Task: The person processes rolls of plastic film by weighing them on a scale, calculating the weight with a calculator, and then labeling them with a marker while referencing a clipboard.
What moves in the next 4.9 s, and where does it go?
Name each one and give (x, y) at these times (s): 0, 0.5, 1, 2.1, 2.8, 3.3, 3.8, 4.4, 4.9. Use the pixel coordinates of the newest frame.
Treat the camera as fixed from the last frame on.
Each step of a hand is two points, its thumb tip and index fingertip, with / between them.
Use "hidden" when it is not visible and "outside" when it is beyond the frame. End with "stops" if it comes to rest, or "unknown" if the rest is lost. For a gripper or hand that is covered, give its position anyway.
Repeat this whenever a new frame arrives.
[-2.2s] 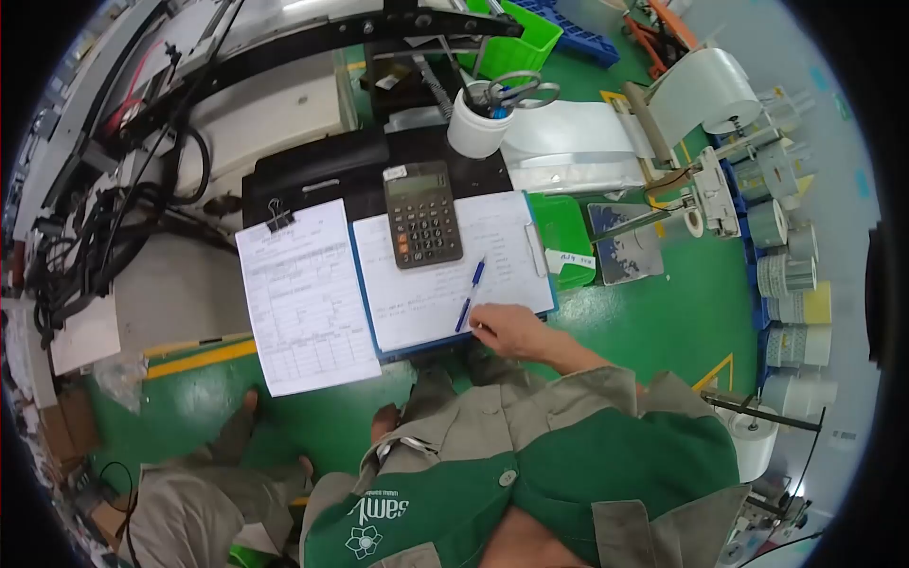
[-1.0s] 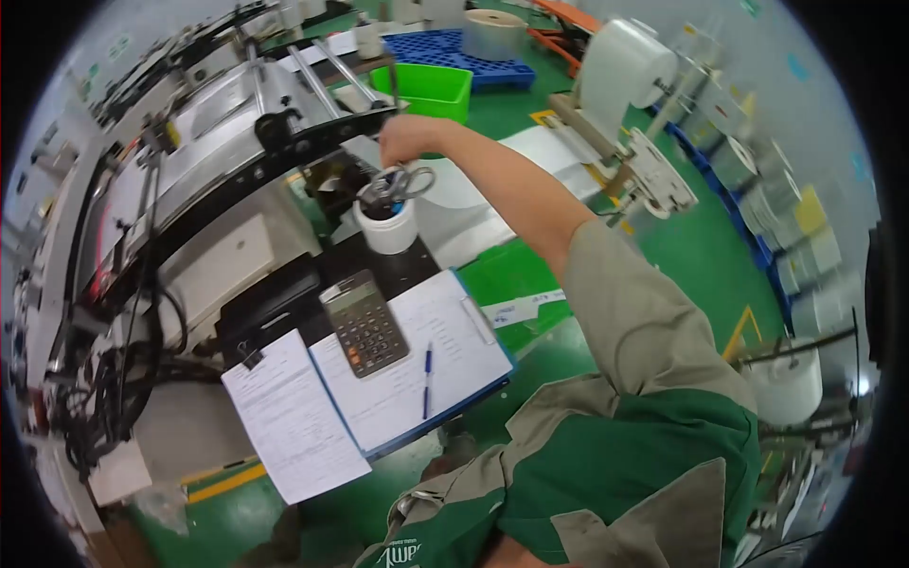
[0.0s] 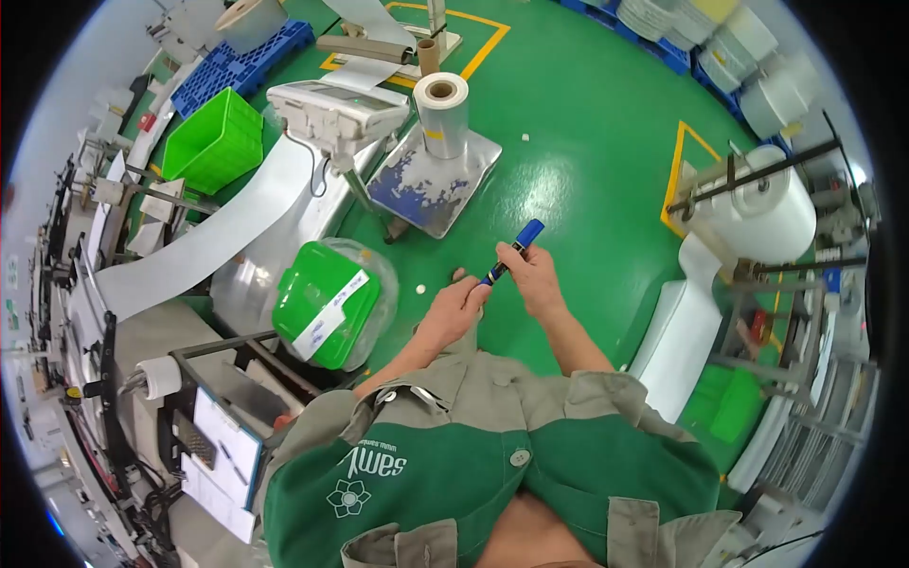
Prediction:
blue marker: (511, 253) (527, 16) (439, 60) (446, 87) (447, 90) (445, 92) (443, 95) (447, 92) (453, 94)
blue marker cap: (484, 283) hidden hidden (414, 91) stops
plastic film roll with yellow tape: (443, 115) (443, 115) (443, 115) (444, 97) stops
left hand: (484, 286)/(479, 297) (477, 139)/(483, 152) (424, 112)/(429, 117) (415, 88)/(416, 94) stops
right hand: (504, 240)/(507, 254) (518, 20)/(516, 18) (434, 66)/(433, 65) (439, 83)/(440, 85) (439, 87)/(441, 88) (437, 90)/(439, 91) (436, 93)/(438, 94) (440, 91)/(442, 91) (443, 94)/(446, 97)

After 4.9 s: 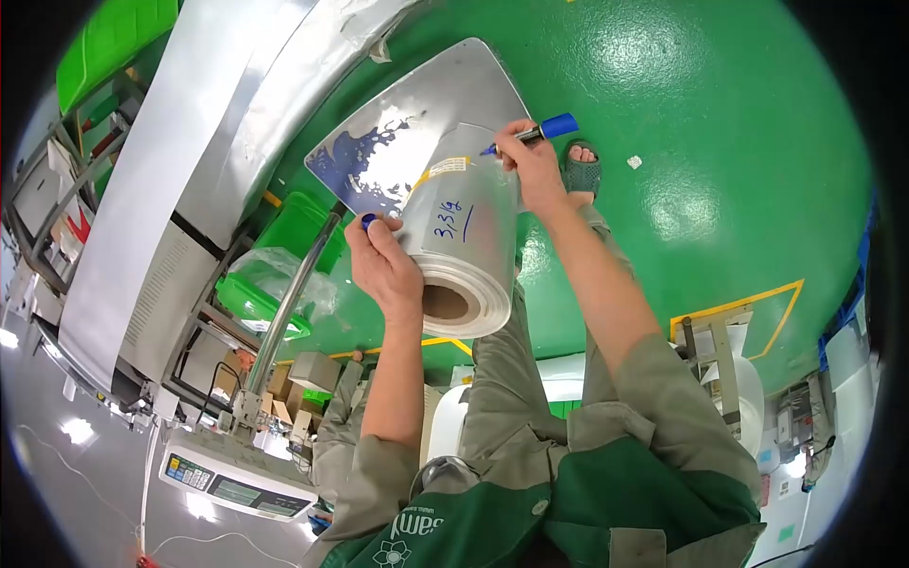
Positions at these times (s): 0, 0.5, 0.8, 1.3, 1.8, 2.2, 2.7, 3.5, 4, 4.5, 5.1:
blue marker: (530, 135) (482, 114) (481, 110) (483, 106) (485, 105) (483, 104) (486, 107) (488, 104) (486, 104) (483, 105) (495, 101)
plastic film roll with yellow tape: (459, 234) (456, 216) (456, 212) (457, 210) (457, 208) (457, 208) (457, 206) stops
right hand: (496, 138)/(501, 140) (463, 129)/(469, 133) (463, 126)/(468, 127) (466, 120)/(472, 121) (468, 117)/(474, 117) (465, 115)/(471, 115) (469, 118)/(474, 119) (468, 115)/(474, 115) (467, 116)/(473, 117) (466, 119)/(470, 119) (476, 110)/(482, 113)

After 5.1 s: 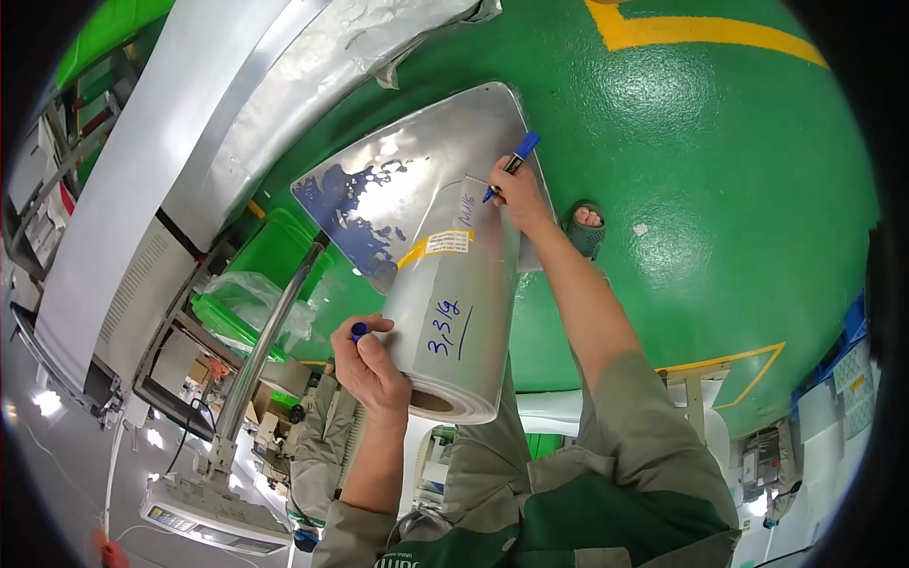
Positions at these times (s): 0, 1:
blue marker: (511, 166) (564, 197)
plastic film roll with yellow tape: (449, 310) (473, 323)
right hand: (488, 174)/(494, 178) (539, 198)/(544, 202)

